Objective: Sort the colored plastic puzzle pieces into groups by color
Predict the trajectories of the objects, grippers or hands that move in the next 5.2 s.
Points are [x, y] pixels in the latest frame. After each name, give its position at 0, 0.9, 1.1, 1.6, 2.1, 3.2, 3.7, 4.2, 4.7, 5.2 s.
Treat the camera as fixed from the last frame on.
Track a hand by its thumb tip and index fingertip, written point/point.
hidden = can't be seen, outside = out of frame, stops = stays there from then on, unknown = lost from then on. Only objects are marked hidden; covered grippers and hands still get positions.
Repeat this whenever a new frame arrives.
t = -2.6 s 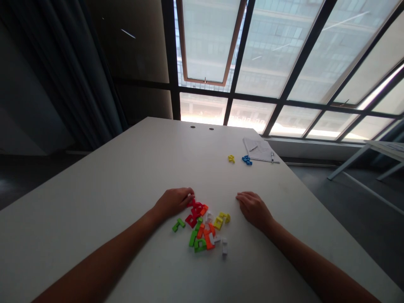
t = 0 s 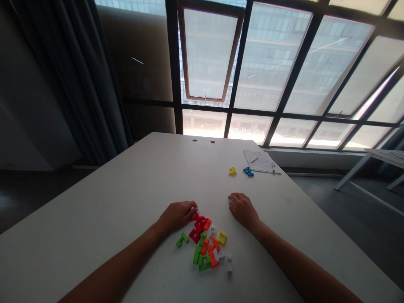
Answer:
yellow square puzzle piece: [222, 238] [230, 202] [232, 197] [231, 177] stops
white puzzle piece: [213, 231] [213, 231] [213, 231] [213, 231] [213, 231] [211, 231] [235, 204] [256, 189] stops
right hand: [232, 202]/[229, 199] [237, 213]/[229, 203] [236, 210]/[232, 197] [226, 188]/[230, 179] [228, 184]/[230, 175] [223, 236]/[211, 234] [240, 204]/[234, 203] [256, 194]/[256, 186] [245, 199]/[239, 196] [231, 258]/[228, 253]

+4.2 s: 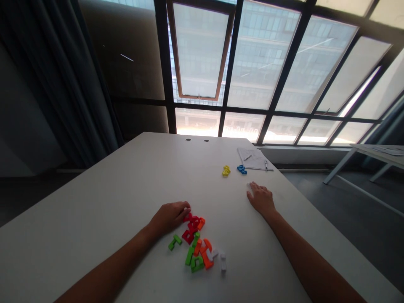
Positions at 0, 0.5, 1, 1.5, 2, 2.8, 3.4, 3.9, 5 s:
white notched puzzle piece: [223, 262] [223, 262] [224, 260] [223, 239] [229, 210] [256, 190] [253, 188] stops
white T-shaped puzzle piece: [211, 255] [211, 255] [211, 255] [211, 255] [211, 255] [211, 255] [211, 255] [221, 241] [258, 189]
orange T-shaped puzzle piece: [207, 245] [207, 245] [207, 245] [207, 245] [207, 245] [207, 245] [207, 245] [213, 237] [214, 236]
right hand: [249, 191]/[250, 183] [239, 196]/[233, 194] [225, 257]/[222, 252] [226, 229]/[222, 230] [231, 211]/[229, 212] [256, 191]/[255, 188] [221, 234]/[221, 233] [228, 242]/[225, 240] [260, 190]/[257, 188]

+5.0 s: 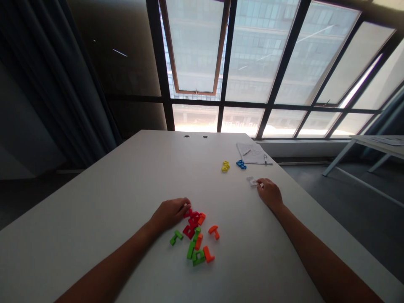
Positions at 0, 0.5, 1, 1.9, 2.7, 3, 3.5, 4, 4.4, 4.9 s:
orange T-shaped puzzle piece: [214, 231] [214, 231] [214, 231] [213, 229] [226, 191] [226, 190] [228, 179] stops
orange L-shaped puzzle piece: [208, 255] [208, 255] [208, 255] [208, 255] [208, 255] [208, 255] [208, 255] [208, 255] [206, 249] [213, 232]
right hand: [259, 185]/[256, 183] [258, 185]/[257, 179] [256, 184]/[256, 179] [217, 239]/[215, 238] [229, 202]/[227, 190] [230, 200]/[228, 193] [228, 190]/[229, 181] [225, 195]/[221, 189] [202, 265]/[200, 252] [215, 238]/[211, 234]

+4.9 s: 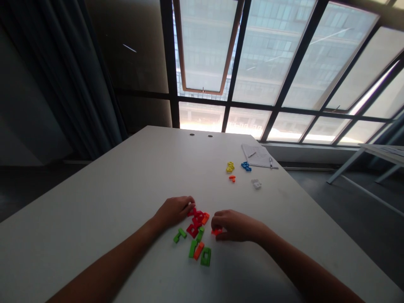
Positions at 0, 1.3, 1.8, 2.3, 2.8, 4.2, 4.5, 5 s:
orange L-shaped puzzle piece: [217, 232] [229, 195] [224, 192] [224, 189] [235, 184] stops
right hand: [219, 239]/[215, 235] [237, 206]/[230, 200] [230, 201]/[222, 191] [222, 205]/[218, 193] [235, 196]/[232, 191] [214, 247]/[203, 238] [213, 247]/[208, 247] [214, 257]/[204, 254]

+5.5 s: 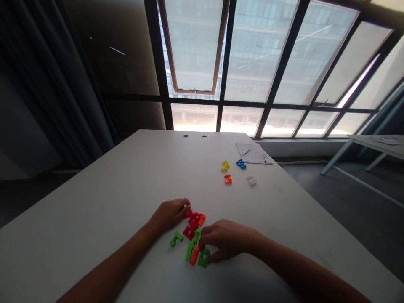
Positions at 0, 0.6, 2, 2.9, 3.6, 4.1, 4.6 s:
green square puzzle piece: [204, 258] [224, 196] [206, 184] [202, 182] stops
red notched puzzle piece: [189, 214] [189, 214] [189, 214] [193, 212] [185, 197] [195, 185] [201, 168]
left hand: [189, 206]/[189, 209] [189, 207]/[189, 210] [189, 206]/[189, 209] [189, 213]/[190, 209] [183, 196]/[183, 196] [192, 185]/[191, 185] [203, 168]/[198, 170]
right hand: [210, 265]/[200, 253] [225, 200]/[225, 195] [209, 197]/[209, 183] [209, 197]/[203, 195] [211, 192]/[207, 192] stops

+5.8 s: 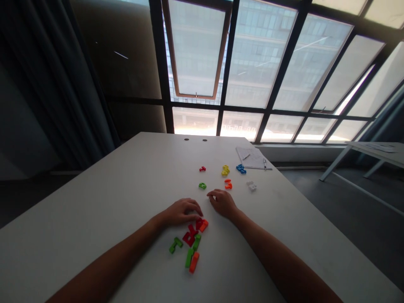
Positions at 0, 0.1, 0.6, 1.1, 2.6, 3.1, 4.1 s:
red puzzle piece: [199, 222] [200, 223] [198, 218] [193, 204] [199, 172] stops
left hand: [199, 219]/[202, 219] [199, 223]/[202, 219] [199, 214]/[201, 213] [194, 199]/[194, 201] [194, 179]/[196, 179] [198, 214]/[207, 212] [203, 231]/[209, 228]

